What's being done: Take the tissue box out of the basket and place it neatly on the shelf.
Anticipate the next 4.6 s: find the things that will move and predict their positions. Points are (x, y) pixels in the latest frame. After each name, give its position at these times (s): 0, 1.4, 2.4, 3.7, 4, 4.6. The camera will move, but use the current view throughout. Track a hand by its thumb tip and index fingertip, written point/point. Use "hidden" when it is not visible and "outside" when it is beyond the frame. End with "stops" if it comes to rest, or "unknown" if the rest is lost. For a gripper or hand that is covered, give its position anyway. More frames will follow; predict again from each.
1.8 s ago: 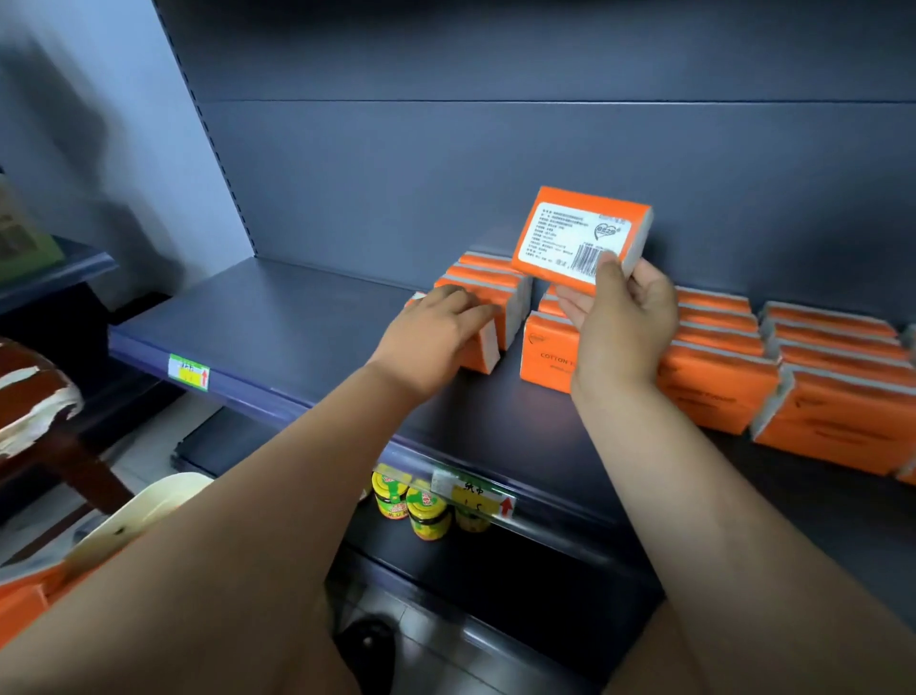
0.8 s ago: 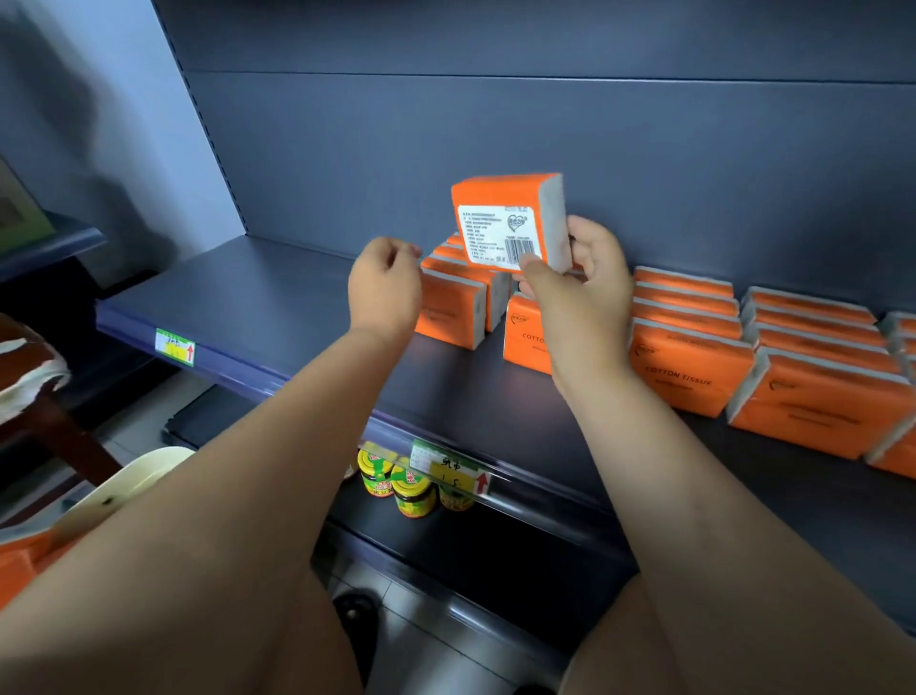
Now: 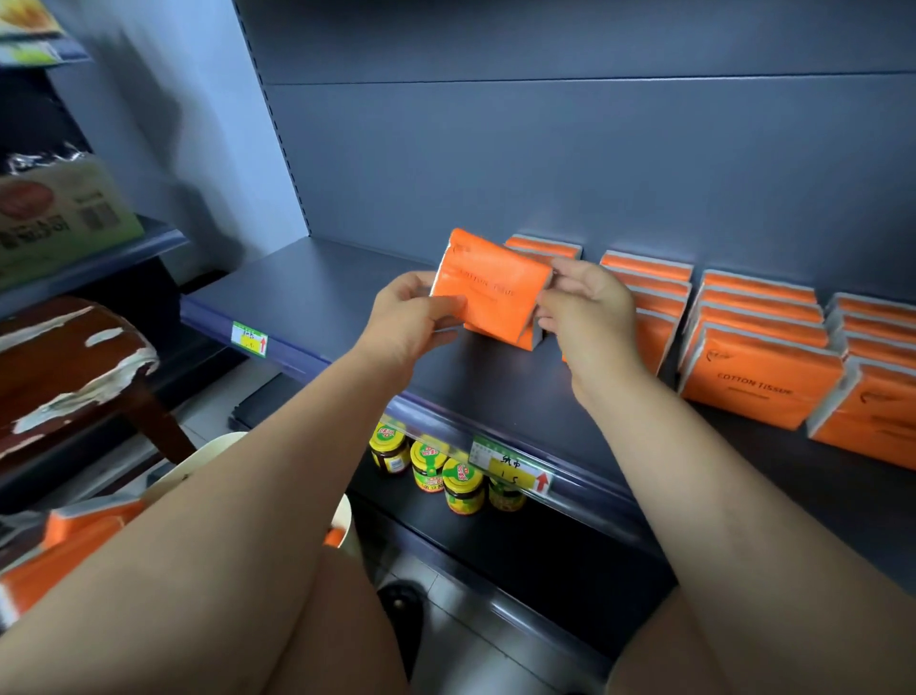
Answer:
orange tissue pack: (491, 287) (490, 319) (481, 317) stops
orange tissue pack: hidden hidden hidden (127, 650) (127, 557) (316, 345)
orange tissue pack: hidden hidden hidden (209, 538) (231, 483) (431, 331)
left hand: (461, 306)/(456, 289) (462, 324)/(449, 307) (140, 495)/(112, 492) (112, 642)/(128, 607) (117, 552)/(106, 522) (296, 364)/(303, 340)
right hand: (545, 294)/(546, 262) (515, 327)/(521, 315) (183, 504)/(190, 463) (219, 517)/(240, 523) (249, 485)/(258, 488) (458, 377)/(456, 318)

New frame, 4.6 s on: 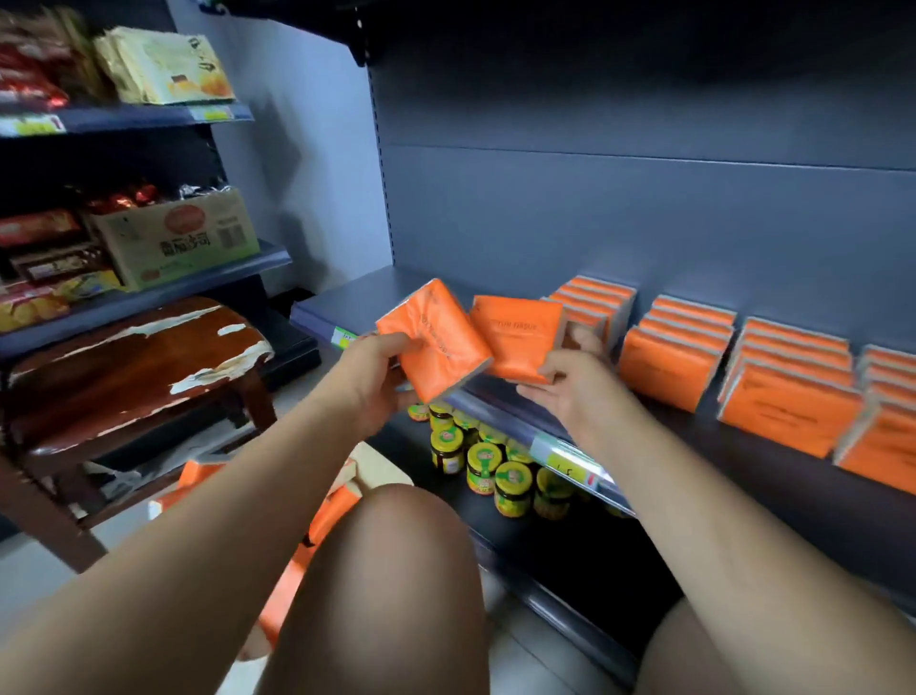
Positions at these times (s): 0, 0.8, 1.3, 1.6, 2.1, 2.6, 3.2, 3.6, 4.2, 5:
orange tissue pack: (434, 340) (616, 320) (640, 341) (659, 359) (666, 379) (652, 374) (656, 381) (658, 380) (645, 384) (645, 384)
orange tissue pack: (518, 340) (776, 348) (790, 430) (784, 431) (779, 426) (788, 432) stops
left hand: (420, 351)/(423, 336) (601, 324)/(602, 314) (631, 341)/(623, 327) (643, 360)/(640, 343) (642, 385)/(652, 353) (628, 380)/(648, 356) (626, 369)/(618, 367) (630, 366)/(625, 363) (633, 358)/(586, 357) (301, 389)/(266, 384)
right hand: (539, 374)/(542, 330) (827, 358)/(852, 315) (831, 423)/(833, 386) (834, 444)/(834, 403) (833, 419)/(835, 381) (690, 422)/(710, 378) (663, 427)/(704, 374) (669, 420)/(708, 369) (651, 368)/(675, 336) (329, 416)/(344, 377)

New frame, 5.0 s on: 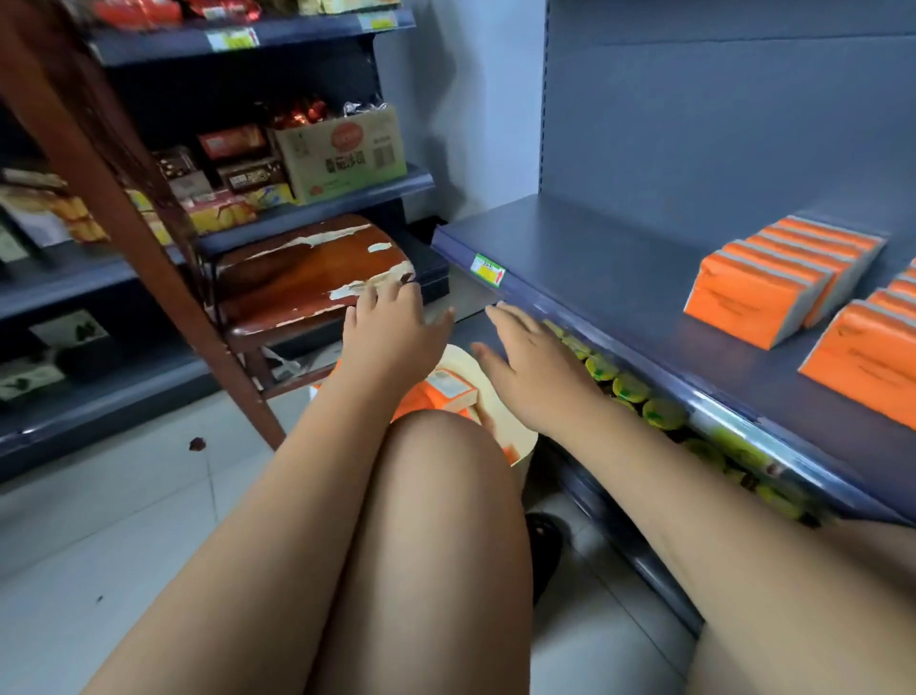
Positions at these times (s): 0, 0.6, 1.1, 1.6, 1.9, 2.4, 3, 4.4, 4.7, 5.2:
orange tissue pack: hidden (405, 395) (405, 395) (418, 414) (405, 390) (529, 268) outside outside outside outside
orange tissue pack: (447, 390) (447, 390) (440, 388) (447, 384) (453, 355) (611, 262) outside outside outside outside
left hand: (450, 310)/(416, 301) (418, 412)/(402, 405) (408, 426)/(396, 385) (434, 399)/(416, 413) (390, 372)/(387, 377) (512, 271)/(509, 266) outside outside outside outside
right hand: (476, 340)/(492, 303) (444, 397)/(451, 394) (450, 417)/(449, 385) (464, 374)/(464, 377) (474, 351)/(470, 353) (587, 288)/(671, 208) outside unknown

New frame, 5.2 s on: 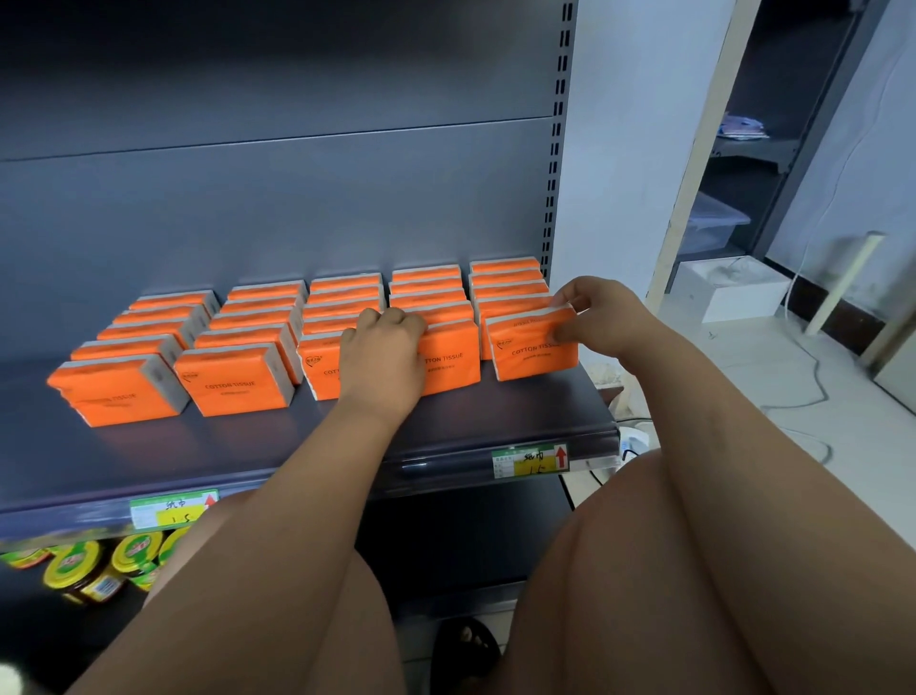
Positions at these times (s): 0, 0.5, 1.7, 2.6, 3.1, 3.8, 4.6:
orange tissue pack: (532, 342) (527, 339) (517, 341) (504, 336) stops
left hand: (404, 356)/(414, 331) (398, 350)/(410, 328) (484, 355)/(475, 306) (68, 443)/(4, 414) outside outside outside
right hand: (560, 334)/(555, 308) (554, 332)/(550, 305) (519, 316)/(520, 287) (90, 403)/(117, 361) outside outside outside

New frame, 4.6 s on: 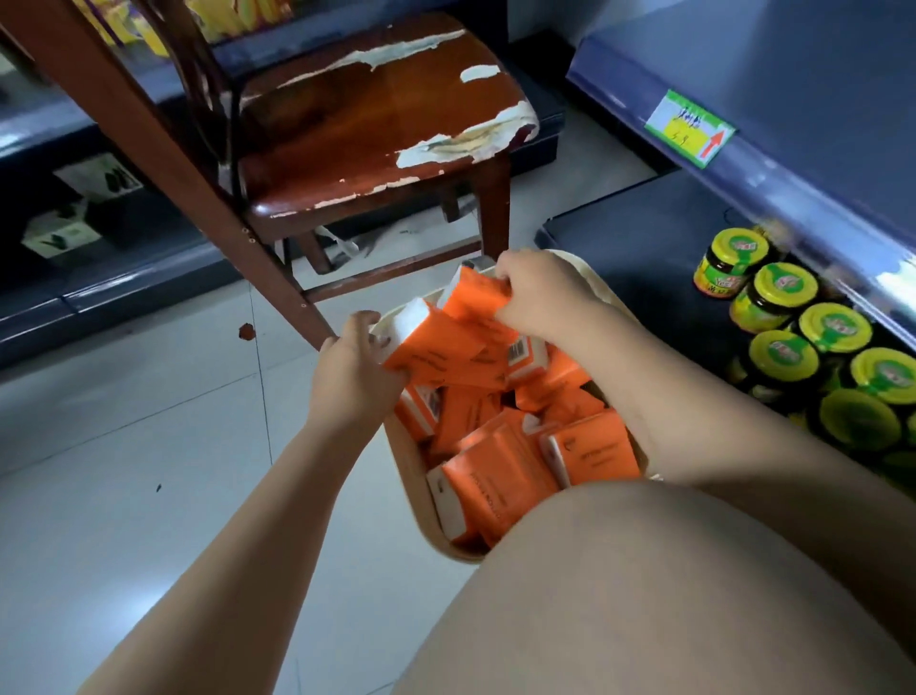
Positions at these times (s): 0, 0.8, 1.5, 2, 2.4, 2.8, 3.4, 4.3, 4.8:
orange tissue pack: (426, 341) outside hidden hidden hidden hidden hidden hidden hidden
orange tissue pack: (479, 299) outside hidden hidden hidden hidden hidden hidden hidden
left hand: (406, 364)/(377, 315) outside unknown
right hand: (502, 307)/(501, 286) outside unknown

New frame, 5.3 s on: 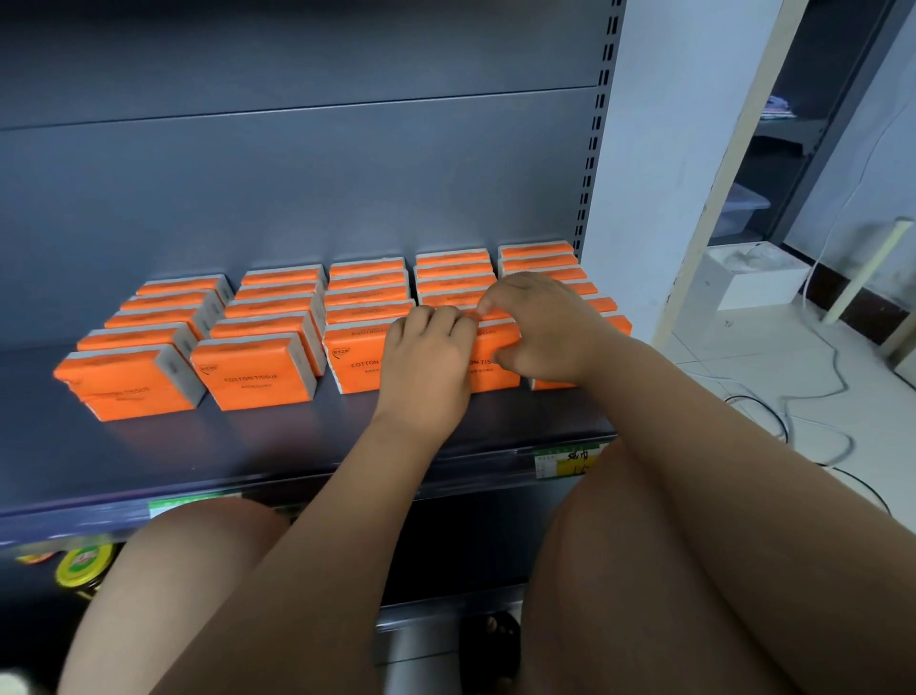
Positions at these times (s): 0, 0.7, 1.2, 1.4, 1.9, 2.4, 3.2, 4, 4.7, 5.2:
orange tissue pack: (484, 355) (500, 344) stops
orange tissue pack: hidden hidden hidden hidden outside outside outside outside outside (131, 446)
orange tissue pack: hidden hidden hidden hidden outside outside outside outside outside (203, 354)
left hand: (447, 364)/(460, 328) (271, 310)/(213, 315) outside outside outside outside outside outside outside (122, 421)/(108, 389)
right hand: (503, 358)/(483, 316) (300, 286)/(319, 247) outside outside outside outside outside outside outside/(18, 412) (234, 347)/(237, 311)

